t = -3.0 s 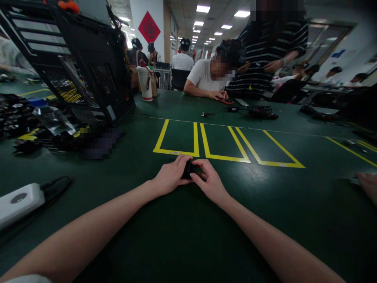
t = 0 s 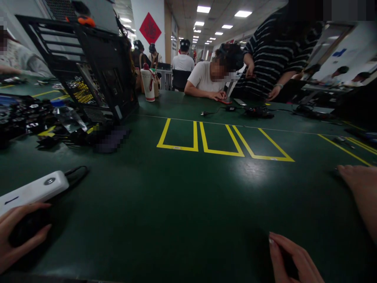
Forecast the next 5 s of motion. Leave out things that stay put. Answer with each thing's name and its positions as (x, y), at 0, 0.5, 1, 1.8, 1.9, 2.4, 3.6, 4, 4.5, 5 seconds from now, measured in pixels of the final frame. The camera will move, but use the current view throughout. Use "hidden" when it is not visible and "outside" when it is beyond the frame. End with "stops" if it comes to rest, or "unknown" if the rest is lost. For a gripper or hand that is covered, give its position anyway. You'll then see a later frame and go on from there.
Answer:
black cylindrical device: hidden hidden (110, 178) (188, 154) (191, 156) (192, 164) stops

